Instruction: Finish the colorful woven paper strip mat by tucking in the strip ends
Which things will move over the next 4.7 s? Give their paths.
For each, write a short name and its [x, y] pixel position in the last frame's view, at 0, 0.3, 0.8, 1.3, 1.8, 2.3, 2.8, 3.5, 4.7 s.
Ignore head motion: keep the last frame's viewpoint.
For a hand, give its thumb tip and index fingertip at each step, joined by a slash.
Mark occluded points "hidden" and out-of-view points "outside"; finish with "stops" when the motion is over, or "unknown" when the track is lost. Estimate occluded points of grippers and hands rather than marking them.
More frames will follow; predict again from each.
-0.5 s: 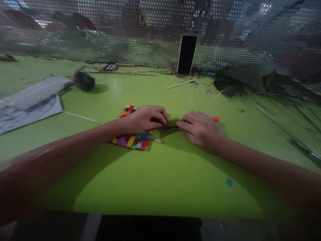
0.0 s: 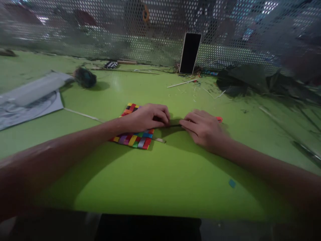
colorful woven paper mat: [135, 128] [135, 128] [135, 128] [135, 128] [138, 124] [130, 90] [105, 76] [124, 105] [125, 108]
orange-handled knife: [194, 122] [195, 122] [196, 123] [212, 119] stops
long thin bamboo stick: [109, 124] [109, 124] [109, 124] [109, 124] [109, 124] [125, 108] [171, 73] [246, 16] [165, 102]
left hand: [166, 124]/[167, 128] [166, 124]/[168, 128] [161, 92]/[161, 93] [114, 107]/[117, 106] [118, 122]/[127, 116] [121, 90]/[128, 91] [93, 68]/[98, 75] [114, 96]/[118, 91] [116, 93]/[120, 95]
right hand: [184, 125]/[180, 125] [184, 126]/[179, 125] [184, 126]/[181, 125] [197, 115]/[189, 110] [165, 131]/[166, 133] [171, 108]/[167, 108] [222, 77]/[223, 81] [212, 95]/[209, 95] [199, 93]/[203, 99]

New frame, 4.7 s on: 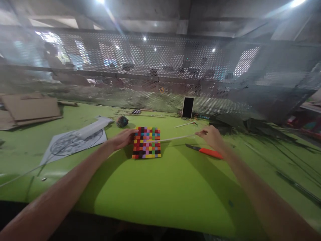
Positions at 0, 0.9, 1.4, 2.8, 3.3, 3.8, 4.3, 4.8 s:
colorful woven paper mat: [147, 143] [146, 139] [145, 136] [182, 141] [181, 136] [177, 138] [176, 134] [177, 130]
long thin bamboo stick: [174, 139] [174, 134] [188, 111] hidden hidden hidden hidden hidden
left hand: [139, 132]/[141, 133] [142, 138]/[144, 129] [141, 134]/[143, 124] [176, 145]/[185, 141] [165, 141]/[178, 129] [173, 141]/[170, 139] [171, 137]/[168, 136] [174, 141]/[172, 141]
right hand: [195, 132]/[199, 136] [196, 132]/[200, 136] [200, 128]/[200, 133] [189, 133]/[184, 130] [187, 134]/[185, 133] [186, 133]/[183, 135] [184, 137]/[187, 137] [188, 131]/[186, 134]

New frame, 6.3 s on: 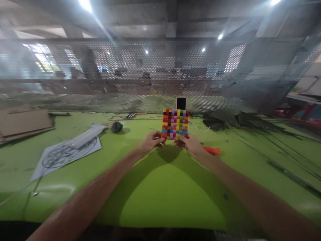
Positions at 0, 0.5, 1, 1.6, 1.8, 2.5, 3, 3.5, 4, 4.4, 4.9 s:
colorful woven paper mat: [176, 125] [174, 126] [174, 126] [171, 127] [172, 130] [171, 130] [170, 130] [170, 131] [169, 129] [171, 130] [172, 132]
left hand: [166, 139]/[163, 138] [165, 135]/[163, 138] [166, 148]/[166, 138] [163, 134]/[164, 136] [163, 135]/[164, 137] [161, 131]/[159, 134] [161, 132]/[162, 135] [162, 133]/[162, 134] [160, 131]/[160, 133] [162, 131]/[162, 132] [163, 134]/[162, 135]
right hand: [176, 135]/[177, 136] [177, 136]/[177, 138] [177, 137]/[176, 138] [175, 136]/[176, 137] [177, 134]/[177, 132] [175, 137]/[174, 134] [176, 141]/[175, 138] [175, 137]/[176, 140] [177, 141]/[176, 140] [176, 137]/[178, 141] [178, 148]/[176, 146]

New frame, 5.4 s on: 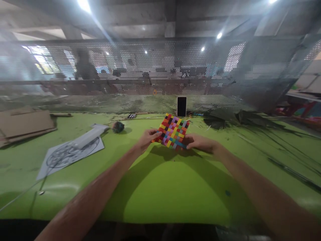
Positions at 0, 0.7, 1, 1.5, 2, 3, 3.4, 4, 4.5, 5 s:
colorful woven paper mat: [172, 131] [169, 130] [166, 138] [167, 138] [170, 140] [172, 134] stops
left hand: [163, 132]/[163, 133] [162, 132]/[161, 131] [165, 136]/[164, 130] [166, 136]/[166, 133] [168, 137]/[167, 133] [165, 135]/[163, 136] [166, 134]/[165, 135] [166, 135]/[167, 134] [163, 134]/[163, 129] [164, 132]/[165, 128]
right hand: [186, 149]/[177, 143] [179, 145]/[175, 142] [183, 148]/[175, 138] [186, 141]/[179, 134] [177, 140]/[177, 139] [180, 133]/[176, 131] [178, 134]/[177, 134] stops

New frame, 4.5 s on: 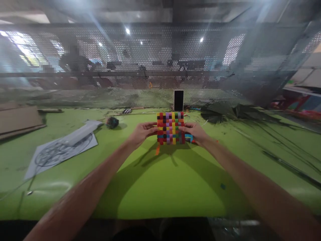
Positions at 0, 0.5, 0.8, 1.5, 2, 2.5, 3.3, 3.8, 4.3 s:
colorful woven paper mat: [171, 128] [170, 129] [166, 131] [167, 133] [166, 133] [172, 128] [172, 121] stops
left hand: [159, 129]/[160, 124] [160, 127]/[161, 123] [161, 127]/[159, 124] [160, 127]/[160, 125] [162, 129]/[160, 125] [154, 122]/[158, 118] [160, 124]/[159, 128] [163, 133]/[163, 127] [164, 132]/[162, 130]

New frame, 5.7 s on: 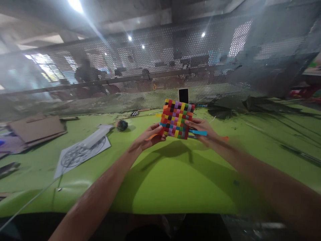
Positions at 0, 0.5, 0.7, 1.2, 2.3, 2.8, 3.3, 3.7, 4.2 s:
colorful woven paper mat: [177, 119] [173, 125] [173, 125] [176, 121] [175, 124] stops
left hand: [163, 127]/[165, 126] [167, 150]/[172, 137] [169, 149]/[171, 140] [167, 135]/[170, 132] [170, 138]/[170, 138] [169, 136]/[172, 133] unknown
right hand: [184, 121]/[183, 119] [181, 125]/[179, 122] [181, 125]/[180, 122] [183, 122]/[183, 120] [182, 125]/[181, 123] [181, 127]/[180, 125] [180, 129]/[179, 127] [182, 125]/[181, 124] [181, 127]/[180, 124]

